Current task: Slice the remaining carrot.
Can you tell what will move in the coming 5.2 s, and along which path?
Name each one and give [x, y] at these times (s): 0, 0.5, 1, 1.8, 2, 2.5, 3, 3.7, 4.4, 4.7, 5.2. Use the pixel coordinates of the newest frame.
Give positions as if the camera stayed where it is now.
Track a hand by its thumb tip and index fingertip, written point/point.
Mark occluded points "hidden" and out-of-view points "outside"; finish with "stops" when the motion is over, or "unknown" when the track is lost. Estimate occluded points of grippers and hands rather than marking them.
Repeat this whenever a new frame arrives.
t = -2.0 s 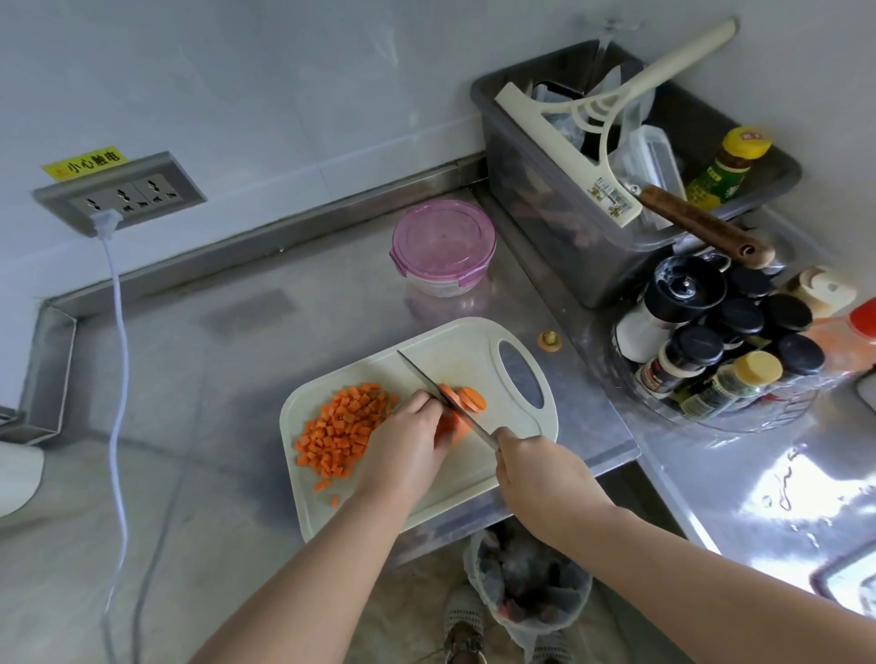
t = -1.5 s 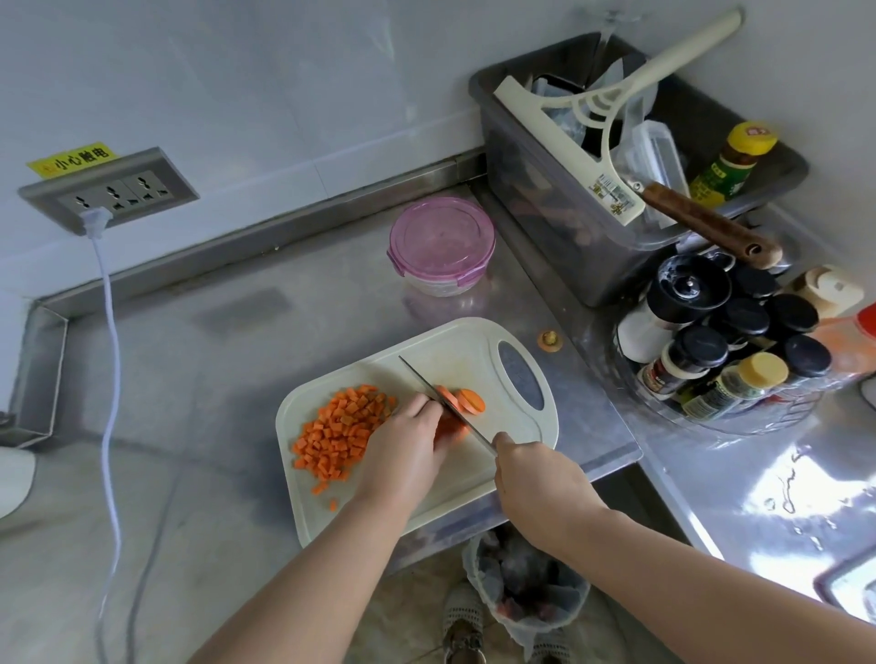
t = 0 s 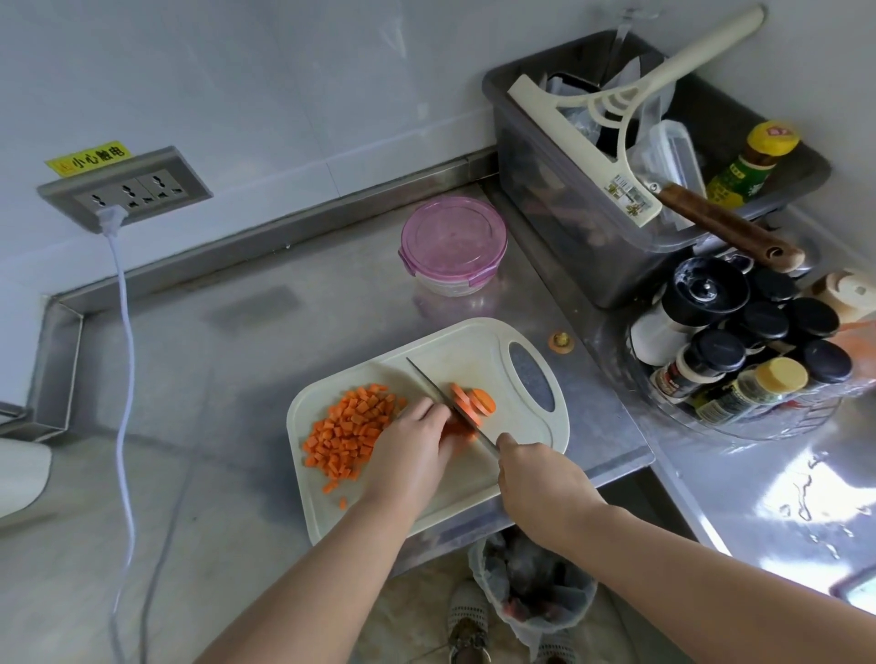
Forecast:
left hand: [457, 425]/[448, 418] [464, 426]/[452, 421] [464, 430]/[439, 430] [453, 442]/[451, 418] [461, 434]/[456, 418] [467, 426]/[448, 422] [463, 428]/[461, 420] [459, 431]/[442, 428] [455, 431]/[451, 422] [453, 445]/[452, 434] [458, 431]/[445, 428]
right hand: [523, 476]/[501, 442] [514, 438]/[509, 449] [518, 473]/[499, 447] [512, 436]/[516, 449] [516, 442]/[513, 449] [522, 474]/[504, 426] [507, 442]/[511, 458] [509, 472]/[499, 446] [508, 468]/[496, 450] [512, 436]/[510, 446] [507, 459]/[498, 441]

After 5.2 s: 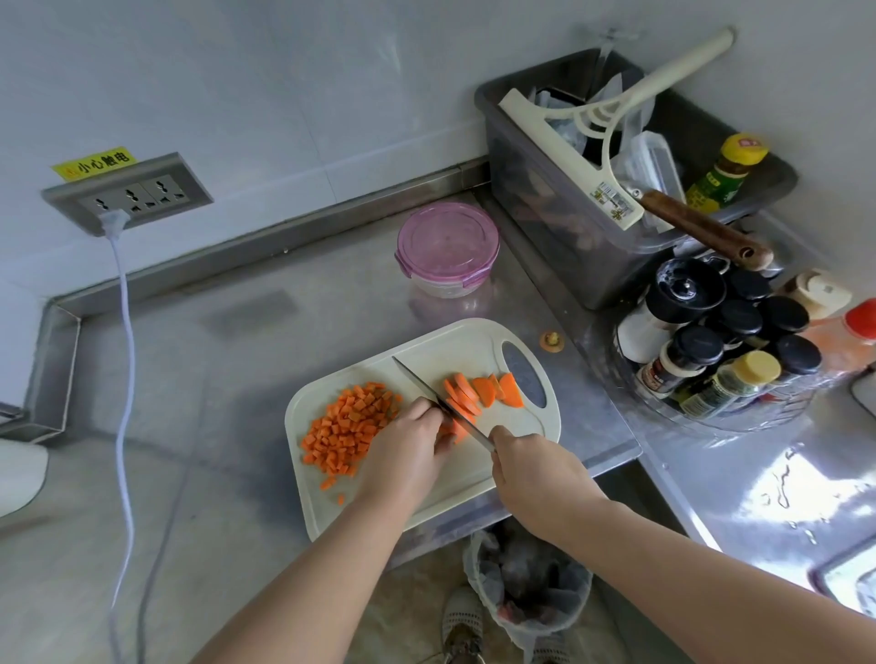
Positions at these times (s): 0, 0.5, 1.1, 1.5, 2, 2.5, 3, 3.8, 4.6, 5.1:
kitchen knife: [458, 418] [458, 419] [455, 418] [458, 420] [455, 420] [458, 409] [456, 422] [453, 418] [480, 393] [505, 410]
left hand: [453, 426]/[441, 424] [453, 431]/[445, 424] [448, 428]/[439, 422] [450, 430]/[439, 427] [452, 427]/[443, 422] [451, 434]/[443, 433] [449, 431]/[441, 429] [447, 432]/[443, 432] [412, 360]/[439, 357] [479, 388]/[489, 380]
right hand: [501, 452]/[493, 436] [511, 463]/[495, 434] [500, 450]/[494, 439] [503, 454]/[496, 438] [507, 465]/[490, 435] [488, 435]/[485, 439] [489, 449]/[484, 443] [488, 452]/[484, 446] [522, 405]/[509, 387] [585, 453]/[552, 422]

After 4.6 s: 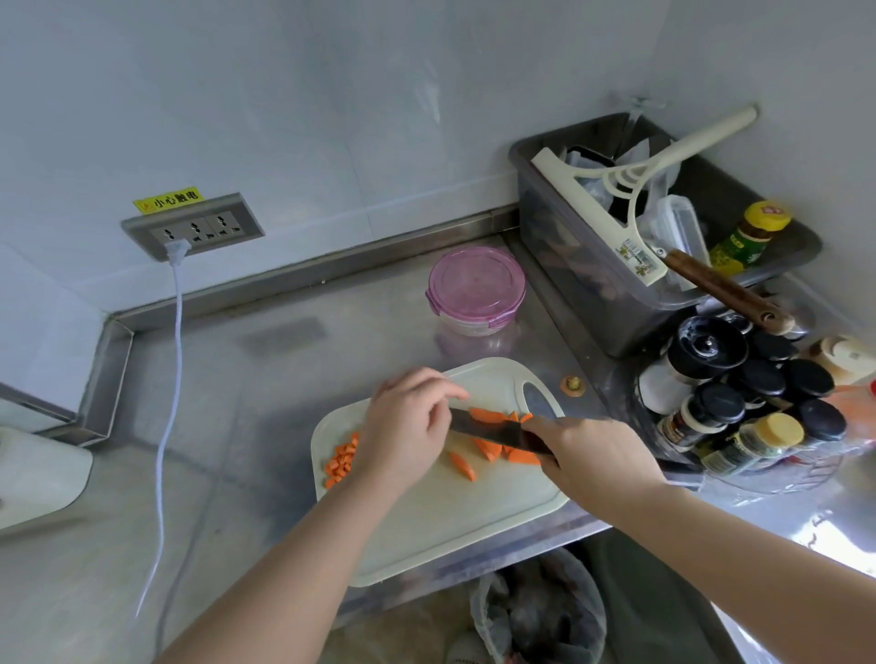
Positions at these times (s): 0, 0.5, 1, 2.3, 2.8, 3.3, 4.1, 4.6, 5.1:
kitchen knife: [501, 433] [524, 451] [541, 393] [530, 408] [526, 409] [517, 426] [480, 459] stops
carrot piece: [463, 465] [463, 465] [463, 465] [463, 469] [456, 491] [464, 491] [466, 466] stops
carrot slice: hidden [499, 419] [453, 396] hidden hidden hidden hidden hidden hidden
left hand: [438, 396]/[463, 395] [499, 427]/[509, 420] [458, 405]/[469, 388] [463, 460]/[470, 456] [455, 471]/[463, 470] [459, 485]/[472, 471] [466, 465]/[457, 442] [468, 468]/[455, 442] [456, 460]/[452, 451]
right hand: [541, 448]/[529, 429] [602, 501]/[570, 466] [568, 424]/[576, 442] [551, 437]/[551, 439] [547, 441]/[551, 444] [547, 464]/[565, 479] [504, 498]/[499, 502] [495, 509]/[494, 500] [498, 504]/[491, 488]

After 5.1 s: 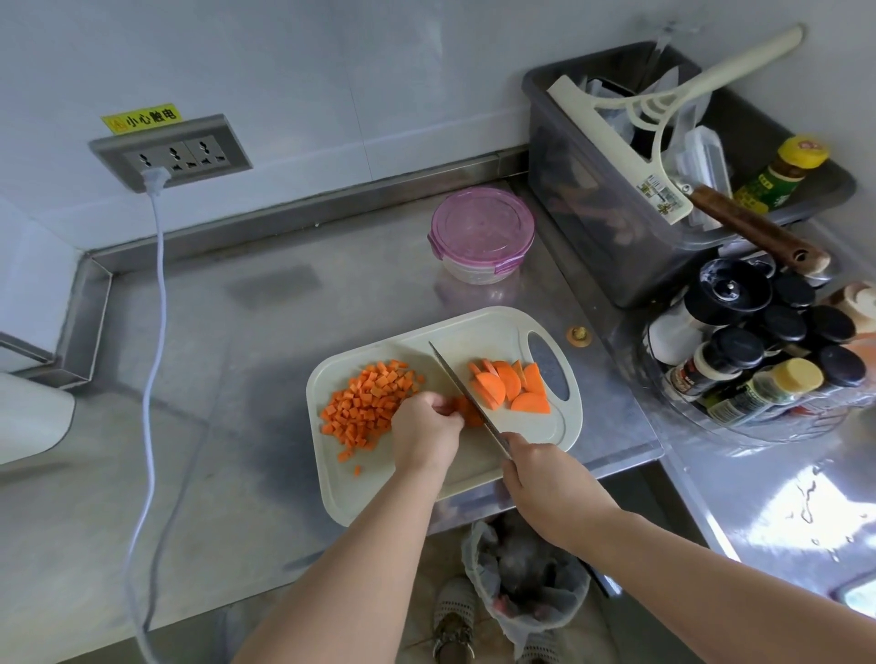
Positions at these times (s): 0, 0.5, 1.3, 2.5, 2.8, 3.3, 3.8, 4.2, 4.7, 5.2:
kitchen knife: [478, 408] [471, 406] [470, 406] [465, 406] [468, 412] [471, 404] [477, 429] [477, 430] [486, 382] [529, 363]
left hand: [457, 408]/[453, 400] [466, 410]/[463, 404] [459, 409]/[455, 404] [459, 412]/[459, 405] [452, 412]/[451, 404] [405, 376]/[416, 360] [465, 380]/[474, 409] [467, 385]/[473, 408] [398, 308]/[422, 302] [468, 429]/[486, 390]
right hand: [501, 451]/[493, 436] [509, 463]/[495, 433] [517, 467]/[498, 435] [513, 476]/[496, 442] [511, 472]/[495, 443] [518, 462]/[499, 437] [533, 465]/[509, 435] [520, 469]/[504, 437] [558, 430]/[536, 404] [575, 395]/[560, 378]

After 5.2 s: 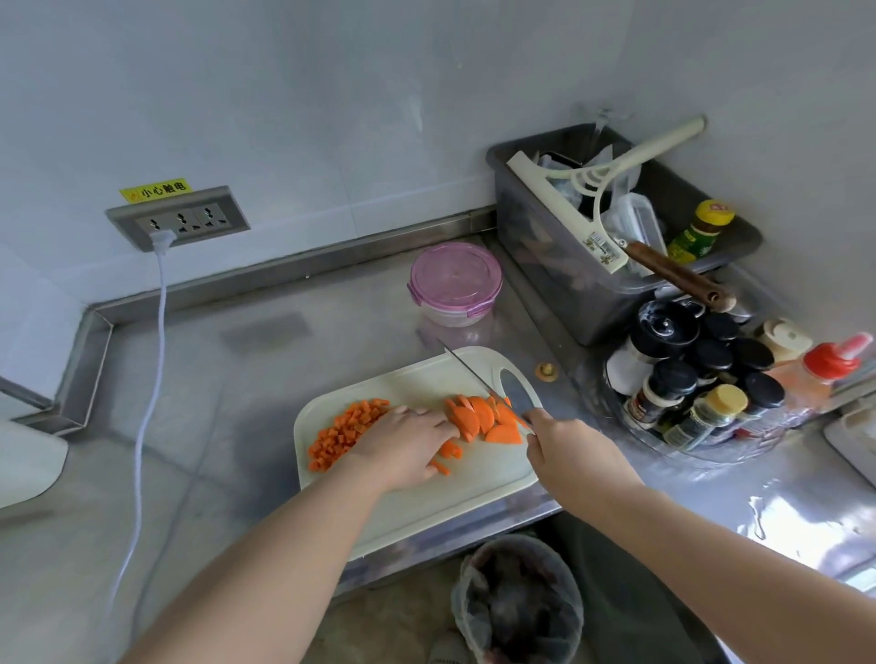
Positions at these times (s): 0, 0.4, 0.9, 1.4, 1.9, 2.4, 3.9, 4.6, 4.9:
kitchen knife: [498, 396] [470, 421] [463, 444] [464, 446] [459, 449] [457, 447] [458, 448] [465, 445] [464, 444]
left hand: [446, 460]/[463, 424] [444, 457]/[441, 443] [442, 472]/[434, 449] [442, 464]/[430, 432] [438, 463]/[426, 439] [443, 456]/[430, 437] [431, 442]/[430, 440] [435, 453]/[431, 445] [435, 456]/[432, 439]
right hand: [539, 423]/[527, 409] [509, 452]/[503, 443] [492, 478]/[489, 487] [492, 477]/[488, 484] [483, 488]/[478, 486] [479, 483]/[475, 486] [483, 486]/[480, 491] [492, 479]/[488, 488] [489, 477]/[486, 488]

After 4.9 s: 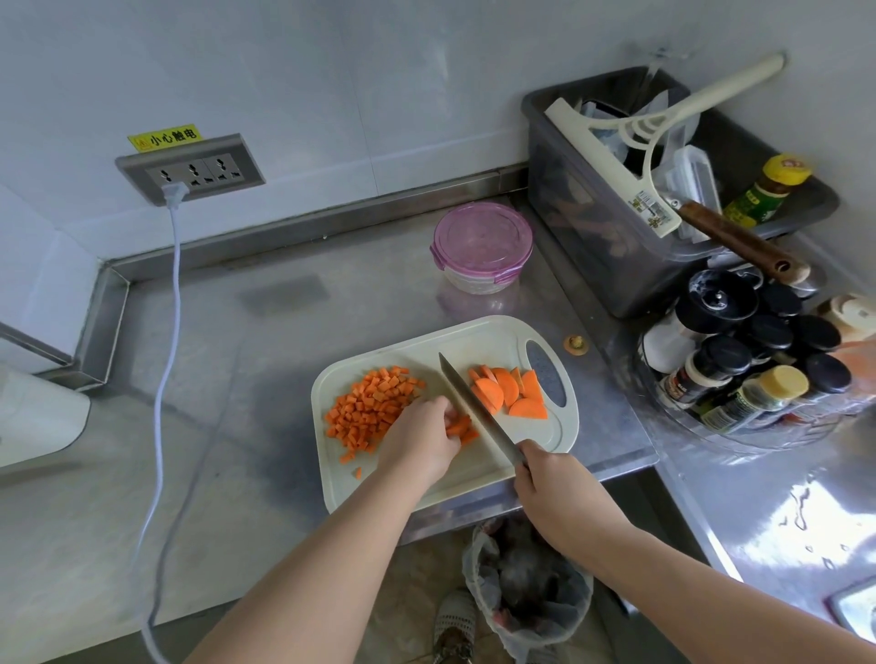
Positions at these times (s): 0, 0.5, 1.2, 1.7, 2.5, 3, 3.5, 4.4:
kitchen knife: [487, 418] [491, 420] [488, 421] [481, 427] [480, 417] [471, 429] [474, 415] [457, 432]
left hand: [455, 427]/[453, 410] [470, 448]/[464, 421] [468, 433]/[452, 401] [462, 437]/[445, 405] [464, 435]/[446, 409] [458, 431]/[441, 418] [463, 432]/[446, 410] [444, 436]/[437, 417]
right hand: [513, 453]/[509, 464] [519, 454]/[514, 465] [511, 461]/[505, 461] [506, 467]/[504, 463] [508, 456]/[505, 457] [514, 487]/[501, 454] [501, 455]/[498, 465] [495, 491]/[485, 479]

